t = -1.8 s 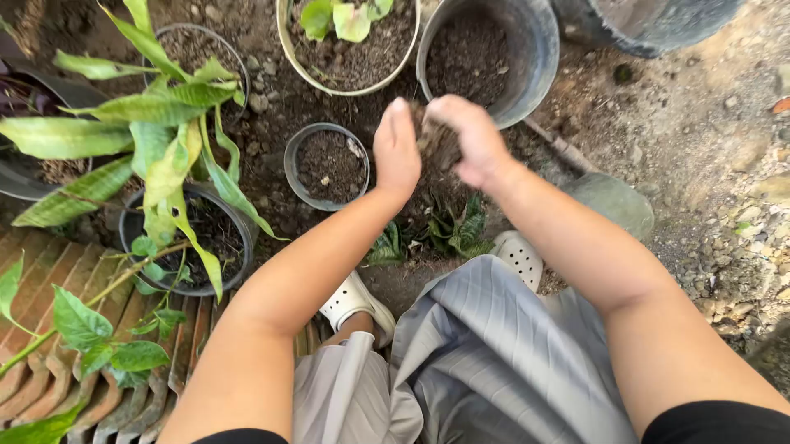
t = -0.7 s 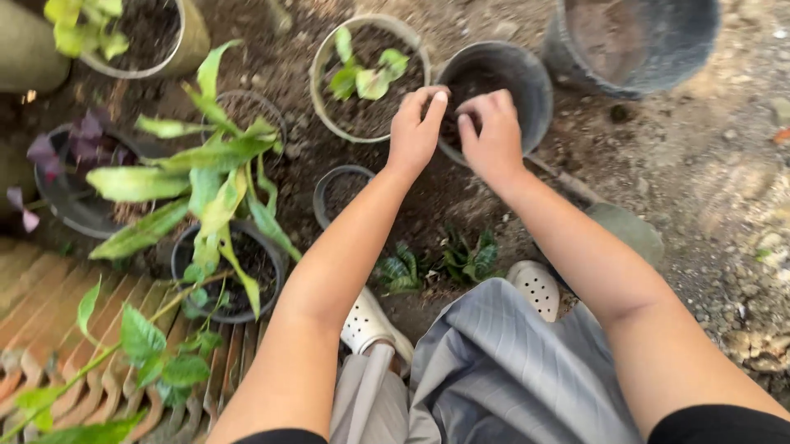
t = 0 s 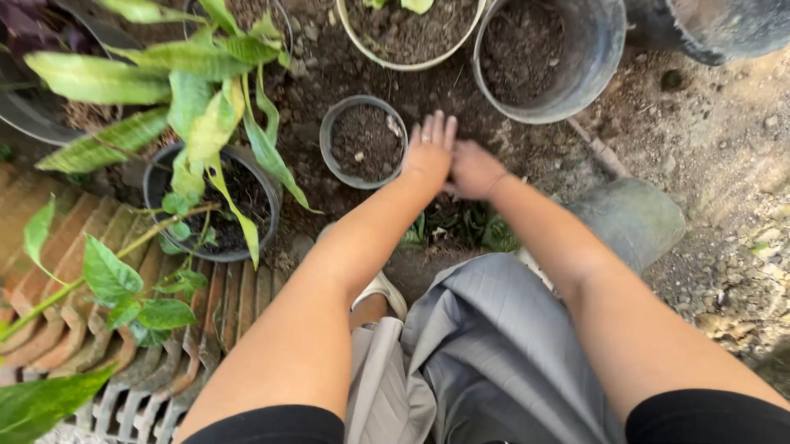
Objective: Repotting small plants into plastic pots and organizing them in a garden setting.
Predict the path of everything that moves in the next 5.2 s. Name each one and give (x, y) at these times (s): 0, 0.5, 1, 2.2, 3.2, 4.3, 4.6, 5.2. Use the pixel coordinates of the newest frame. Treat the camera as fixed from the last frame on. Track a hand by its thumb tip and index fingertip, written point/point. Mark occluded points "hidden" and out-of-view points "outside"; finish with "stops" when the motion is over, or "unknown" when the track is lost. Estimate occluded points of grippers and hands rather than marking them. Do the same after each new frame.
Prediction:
large gray plastic pot: (549, 49) (549, 49) (549, 49) (499, 113) (501, 107) stops
small gray plastic pot: (364, 142) (364, 142) (364, 142) (364, 142) (366, 148) (558, 154) (578, 149) (584, 148)
left hand: (433, 175)/(448, 119) (432, 159)/(406, 153) (445, 111)/(454, 115) (447, 175)/(442, 155) (358, 124)/(355, 97) (500, 104)/(505, 119) (484, 94)/(483, 96) (459, 144)/(462, 130)
right hand: (437, 189)/(433, 160) (416, 185)/(430, 139) (466, 137)/(461, 130) (505, 145)/(492, 141) (414, 176)/(409, 153) (561, 160)/(541, 80) (578, 163)/(552, 83) (583, 164)/(558, 79)

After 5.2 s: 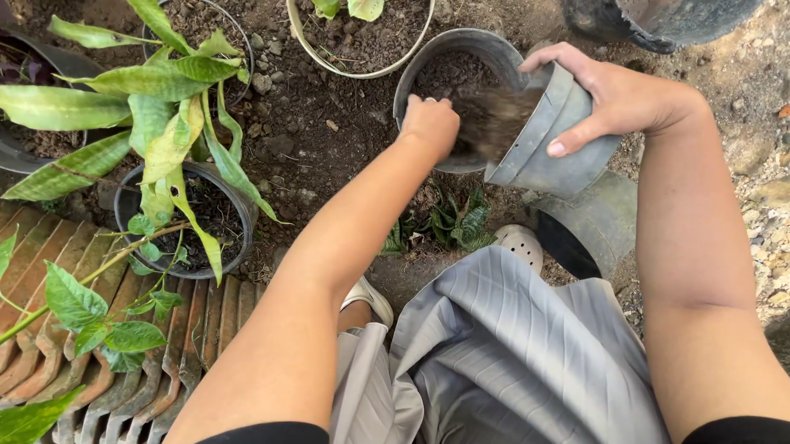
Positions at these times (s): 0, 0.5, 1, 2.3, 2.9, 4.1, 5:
small gray plastic pot: (554, 136) (549, 136) (531, 105) (342, 144) (332, 118) stops
left hand: (440, 141)/(443, 127) (437, 137)/(455, 75) (432, 131)/(456, 66) (357, 108)/(358, 95) (430, 128)/(450, 71) (444, 98)/(469, 64) (405, 248)/(422, 193)
right hand: (555, 153)/(526, 70) (550, 152)/(520, 67) (540, 97)/(526, 29) (470, 102)/(451, 94) (474, 129)/(471, 111) (498, 78)/(487, 53) (437, 225)/(438, 184)

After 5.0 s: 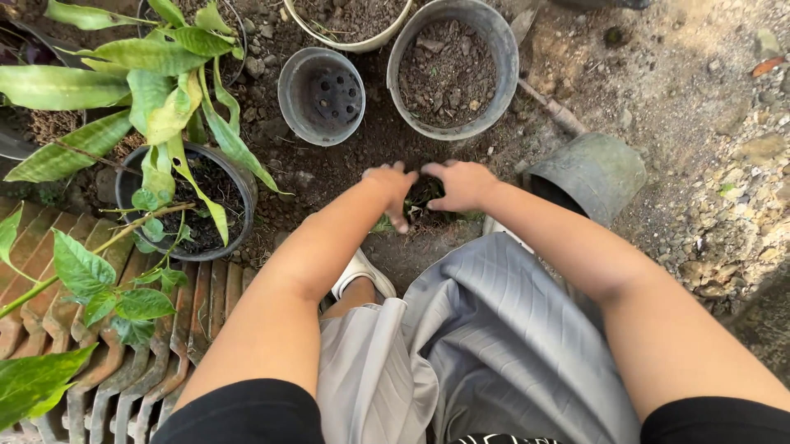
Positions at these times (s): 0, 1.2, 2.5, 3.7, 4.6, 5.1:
large gray plastic pot: (453, 69) (453, 69) (453, 69) (453, 69) outside outside
bunch of dark green striped-leaf plants: (426, 203) (467, 65) (452, 73) (453, 76) hidden hidden
hand hoe with wooden handle: (558, 113) (558, 113) (558, 113) (558, 113) (539, 116) (532, 55)
left hand: (399, 233)/(412, 179) (443, 61)/(439, 45) (456, 167)/(456, 85) (421, 145)/(403, 144) outside outside
right hand: (428, 208)/(427, 169) (523, 58)/(509, 51) (462, 144)/(473, 101) (490, 131)/(508, 106) (536, 129)/(539, 108) (529, 63)/(515, 64)

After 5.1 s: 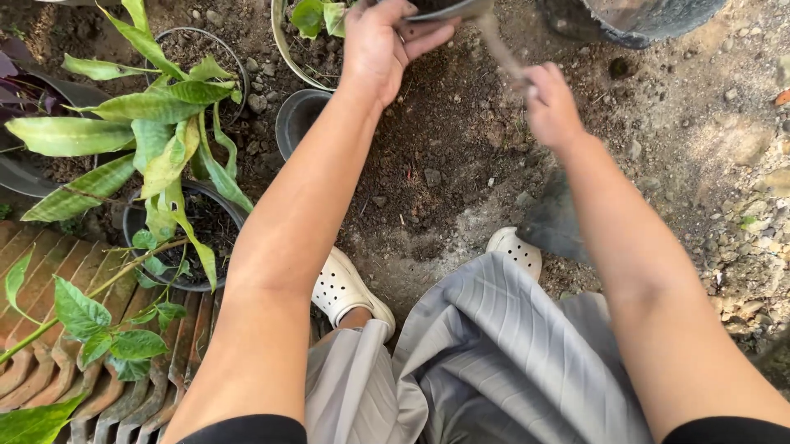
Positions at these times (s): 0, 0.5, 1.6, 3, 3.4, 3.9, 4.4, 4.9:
large gray plastic pot: (442, 7) (410, 6) (496, 29) stops
small gray plastic pot: (304, 126) (304, 126) (304, 126) (290, 109) (305, 125) (304, 150) (287, 168) (287, 168)
bunch of dark green striped-leaf plants: hidden hidden (482, 8) (500, 22) stops
hand hoe with wooden handle: (526, 84) (484, 61) (508, 155) (390, 125) (427, 113) (412, 120) (424, 135) (424, 135)
cream pot with light green seedling: (321, 32) (321, 32) (321, 32) (321, 32) (321, 32) (321, 32) (345, 20) outside
left hand: (407, 5)/outside outside (463, 62)/(458, 50) (271, 125)/(272, 119) (290, 144)/(278, 135) (305, 164)/(275, 138) (357, 53)/(330, 61) outside
right hand: (532, 85)/(518, 86) (484, 58)/(498, 60) (496, 156)/(504, 156) (394, 122)/(406, 117) (436, 119)/(445, 124) (421, 120)/(431, 113) (398, 57)/(390, 65) outside

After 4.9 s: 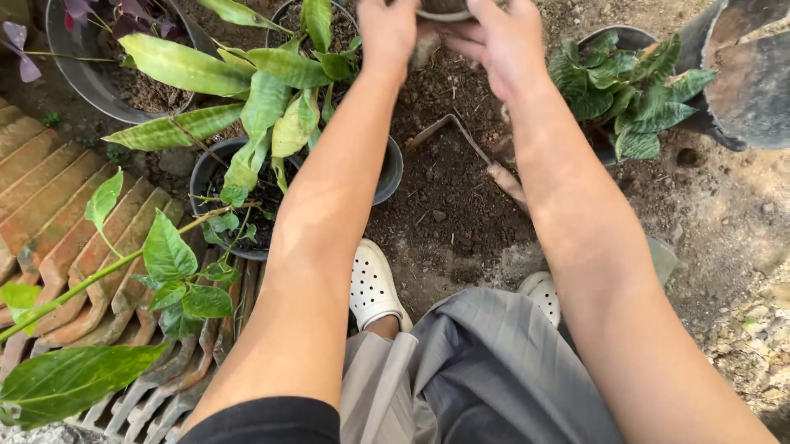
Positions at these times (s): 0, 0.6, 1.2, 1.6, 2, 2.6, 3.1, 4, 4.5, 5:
small gray plastic pot: (375, 168) (375, 168) (375, 168) (375, 168) (375, 168) (375, 168) (375, 168) (377, 179) (383, 170) (395, 152)
hand hoe with wooden handle: (500, 175) (497, 166) (514, 141) (520, 138) (525, 139) (548, 198) (464, 144) (524, 209) (517, 227) (475, 224)
cream pot with light green seedling: (447, 7) (391, 14) (374, 4) outside outside outside outside hidden hidden hidden
left hand: outside (396, 35)/(373, 31) (383, 21)/(367, 31) (378, 20)/(376, 14) outside (433, 110)/(416, 84) (397, 109)/(377, 79) (362, 120)/(369, 116) (366, 118)/(374, 109) (364, 104)/(374, 90)
right hand: outside (494, 157)/(500, 158) (507, 156)/(525, 158) (507, 148)/(513, 140) (507, 143)/(511, 154) (527, 203)/(546, 194) (457, 154)/(475, 115) (525, 213)/(521, 179) (518, 227)/(507, 200) (470, 224)/(465, 194)

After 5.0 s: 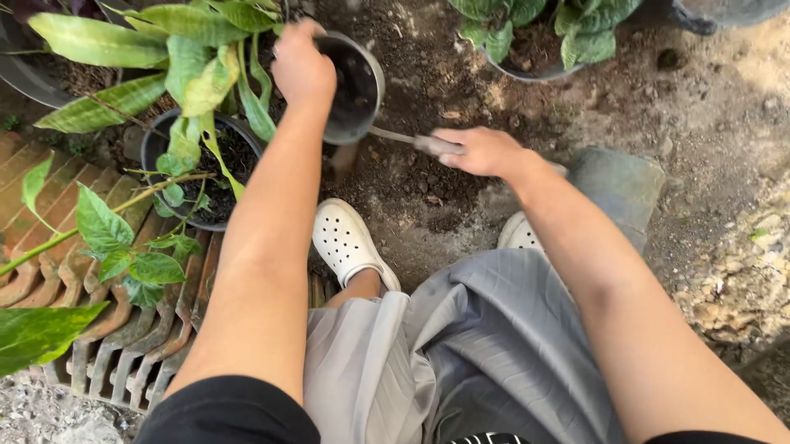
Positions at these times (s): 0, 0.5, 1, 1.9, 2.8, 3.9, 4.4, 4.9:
small gray plastic pot: (341, 89) (367, 92) (368, 47) (374, 65) stops
hand hoe with wooden handle: (432, 146) (465, 132) (489, 119) (493, 93) stops
left hand: (315, 54)/(321, 36) (337, 60)/(345, 46) (332, 62)/(318, 37) (381, 72)/(358, 35) (441, 134)/(439, 126) (463, 125)/(471, 108) (450, 158)/(488, 125) (448, 129)/(440, 103)
right hand: (446, 160)/(438, 132) (488, 148)/(477, 119) (494, 142)/(505, 127) (459, 124)/(476, 89) (460, 123)/(459, 114) (428, 169)/(479, 138) (435, 159)/(457, 127) (459, 135)/(491, 136)

